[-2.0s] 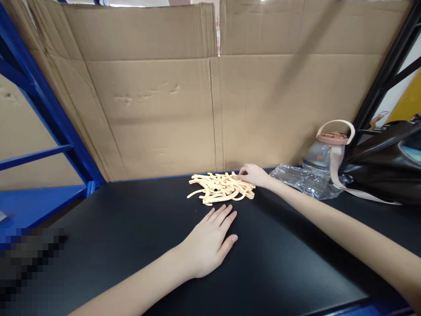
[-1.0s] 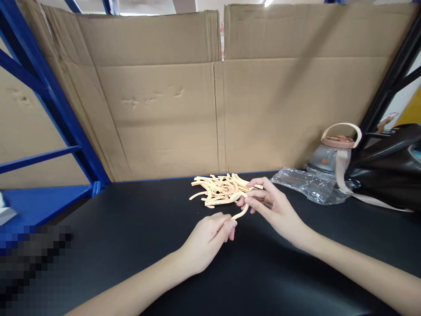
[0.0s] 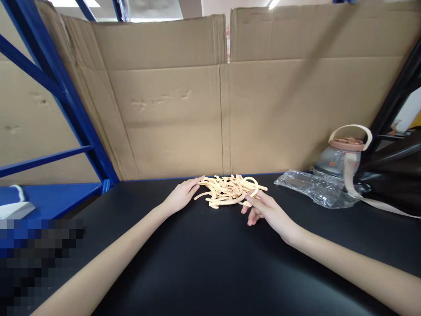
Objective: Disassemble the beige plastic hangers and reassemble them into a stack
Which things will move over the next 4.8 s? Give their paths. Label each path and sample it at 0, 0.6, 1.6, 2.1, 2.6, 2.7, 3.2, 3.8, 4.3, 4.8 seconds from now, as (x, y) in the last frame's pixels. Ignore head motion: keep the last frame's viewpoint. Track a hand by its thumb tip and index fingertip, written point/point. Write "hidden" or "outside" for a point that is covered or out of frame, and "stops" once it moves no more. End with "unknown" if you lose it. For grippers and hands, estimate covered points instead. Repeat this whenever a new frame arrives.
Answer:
beige plastic hanger hook: (254, 183) (255, 183) (260, 184) (258, 183) (260, 193) (261, 193) (256, 196) (258, 199) (250, 209) (252, 227)
beige plastic hanger arm: (203, 180) (204, 165) (209, 196) (223, 206) (227, 213) (209, 229) (207, 230) (212, 242) (210, 245) (210, 245)
left hand: (198, 185)/(204, 177) (196, 172)/(197, 173) (223, 192)/(216, 194) (225, 202)/(229, 217) (235, 217)/(234, 218) (235, 219)/(231, 217) (231, 208)/(234, 221) (236, 222)/(231, 237) (237, 226)/(229, 238) (236, 225)/(234, 238)
right hand: (244, 194)/(246, 200) (244, 196)/(247, 201) (243, 199)/(245, 200) (248, 192)/(246, 202) (241, 206)/(240, 203) (241, 205)/(239, 204) (241, 208)/(238, 207) (241, 208)/(239, 210) (241, 215)/(236, 215) (241, 223)/(236, 222)

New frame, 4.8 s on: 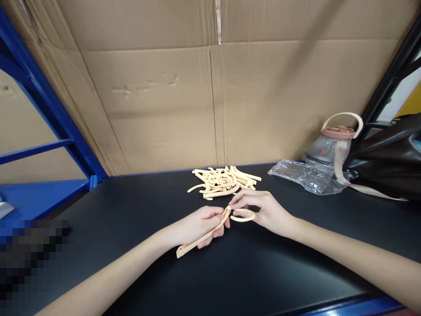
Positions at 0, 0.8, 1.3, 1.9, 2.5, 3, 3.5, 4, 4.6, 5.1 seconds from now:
beige plastic hanger hook: (245, 217) (242, 197) (248, 216) (246, 213) (243, 211) (243, 191) (206, 162) (199, 158) (187, 152) (203, 161)
beige plastic hanger arm: (204, 237) (198, 227) (201, 240) (201, 243) (203, 244) (206, 215) (196, 194) (186, 197) (185, 181) (195, 192)
beige plastic hanger arm: hidden hidden hidden hidden hidden hidden (245, 176) (245, 176) (235, 174) (233, 200)
left hand: (230, 216)/(228, 229) (219, 198)/(223, 211) (229, 210)/(228, 225) (228, 215)/(225, 231) (234, 234)/(227, 242) (232, 213)/(229, 221) (209, 186)/(205, 190) (200, 178)/(205, 174) (206, 179)/(197, 179) (221, 186)/(206, 189)
right hand: (235, 213)/(229, 213) (235, 203)/(230, 201) (240, 212)/(230, 209) (240, 216)/(228, 217) (239, 223)/(231, 224) (235, 207)/(232, 206) (250, 178)/(248, 178) (251, 180)/(251, 183) (251, 176)/(252, 179) (237, 208)/(231, 200)

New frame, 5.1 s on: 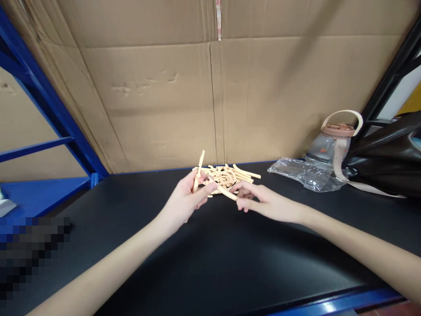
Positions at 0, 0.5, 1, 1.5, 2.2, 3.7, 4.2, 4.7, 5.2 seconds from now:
beige plastic hanger hook: (202, 158) (218, 163) (218, 171) (232, 180) (237, 181) (237, 190) (225, 191) (234, 163) (241, 165)
beige plastic hanger arm: (195, 188) (211, 205) (211, 210) (210, 206) (206, 206) (205, 207) (211, 206) (222, 202) (228, 203)
beige plastic hanger arm: (232, 196) (244, 196) (255, 185) (257, 185) (258, 187) (257, 194) (260, 201) (253, 198) (250, 191)
left hand: (220, 183)/(205, 185) (221, 181)/(225, 200) (225, 192)/(232, 197) (228, 200)/(227, 214) (230, 203)/(228, 208) (232, 206)/(228, 211) (232, 207)/(231, 209) (230, 203)/(233, 193) (230, 202)/(231, 194)
right hand: (236, 203)/(230, 196) (237, 203)/(236, 202) (241, 198)/(242, 201) (242, 199)/(238, 205) (240, 201)/(238, 207) (235, 208)/(238, 214) (238, 206)/(241, 211) (239, 199)/(242, 196) (241, 189)/(240, 197)

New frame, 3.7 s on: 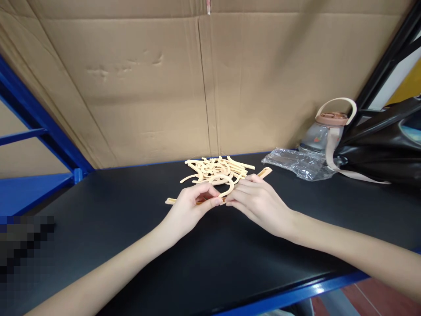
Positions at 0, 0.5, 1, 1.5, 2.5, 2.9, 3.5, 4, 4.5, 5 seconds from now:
beige plastic hanger hook: (229, 182) (217, 184) (226, 154) (233, 156) (248, 148) (242, 151) (237, 151) (208, 142) (143, 229) (177, 276)
beige plastic hanger arm: (195, 201) (202, 200) (213, 195) (220, 195) (215, 179) (210, 179) (203, 174) (169, 161) (179, 174) (203, 198)
beige plastic hanger arm: (249, 185) (252, 192) (245, 190) (242, 182) (257, 176) (250, 177) (247, 188) (170, 213) (137, 215) (147, 219)
left hand: (224, 199)/(220, 204) (224, 199)/(223, 202) (222, 195)/(225, 186) (222, 195)/(223, 187) (189, 162)/(199, 171) (208, 176)/(207, 177) (200, 166)/(203, 168) (166, 153)/(171, 154) (190, 161)/(193, 168) (216, 195)/(220, 191)
right hand: (227, 200)/(230, 206) (230, 199)/(234, 204) (231, 192)/(234, 188) (233, 181)/(232, 189) (240, 164)/(245, 175) (237, 173)/(245, 183) (232, 179)/(229, 176) (239, 172)/(235, 180) (251, 161)/(248, 164) (226, 162)/(228, 164)

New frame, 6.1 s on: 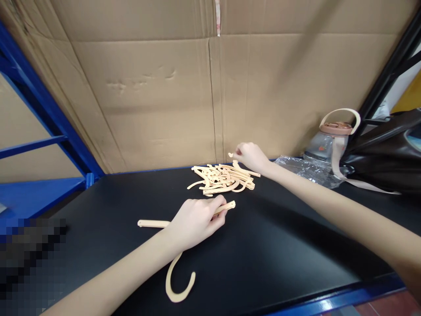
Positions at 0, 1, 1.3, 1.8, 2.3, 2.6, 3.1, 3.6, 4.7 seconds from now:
beige plastic hanger hook: (176, 292) (170, 293) (169, 302) (172, 304) (174, 303) stops
beige plastic hanger arm: (211, 212) (205, 216) (203, 219) (205, 220) (206, 221) stops
notched beige hanger end piece: (234, 156) (242, 208) (247, 212) stops
right hand: (235, 155)/(236, 160) (243, 207)/(239, 206) (240, 203)/(237, 206) (237, 207)/(237, 205) (235, 208)/(236, 207) (233, 208)/(236, 208) (235, 211)/(237, 210) (238, 210)/(240, 213) (240, 210)/(245, 215)

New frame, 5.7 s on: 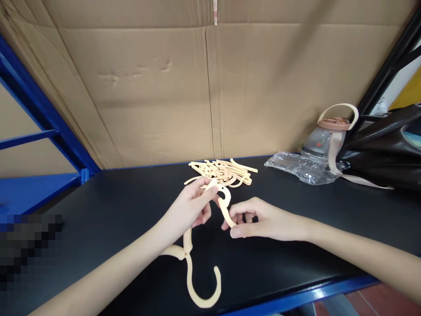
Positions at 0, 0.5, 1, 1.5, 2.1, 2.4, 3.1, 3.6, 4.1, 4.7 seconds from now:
beige plastic hanger hook: (201, 298) (209, 295) (250, 172) (246, 143) (226, 160) (210, 169) (211, 178) (201, 176) (195, 178) (203, 175)
beige plastic hanger arm: (191, 215) (190, 205) (205, 182) (211, 174) (193, 200) (176, 218) (180, 207) (175, 208) (176, 201) (178, 201)
beige plastic hanger arm: (170, 251) (147, 279) (263, 231) (253, 186) (234, 204) (241, 213) (236, 215) (231, 212) stops
notched beige hanger end piece: (224, 210) (211, 155) (162, 155) (173, 170) (149, 201) (132, 222) (140, 204) (133, 204) (144, 185) (140, 199)
left hand: (221, 185)/(217, 192) (209, 174)/(206, 188) (203, 171)/(202, 172) (220, 193)/(219, 212) (237, 236)/(242, 232) (233, 218)/(246, 198) (227, 219)/(242, 211) (223, 218)/(242, 209) (218, 215)/(232, 211) (224, 214)/(233, 211)
right hand: (230, 229)/(231, 231) (258, 164)/(236, 173) (235, 207)/(221, 213) (242, 181)/(238, 179) (234, 207)/(226, 203) (233, 212)/(232, 211) (251, 173)/(247, 170) (246, 178)/(241, 174) (247, 177)/(242, 175) (234, 177)/(229, 175)

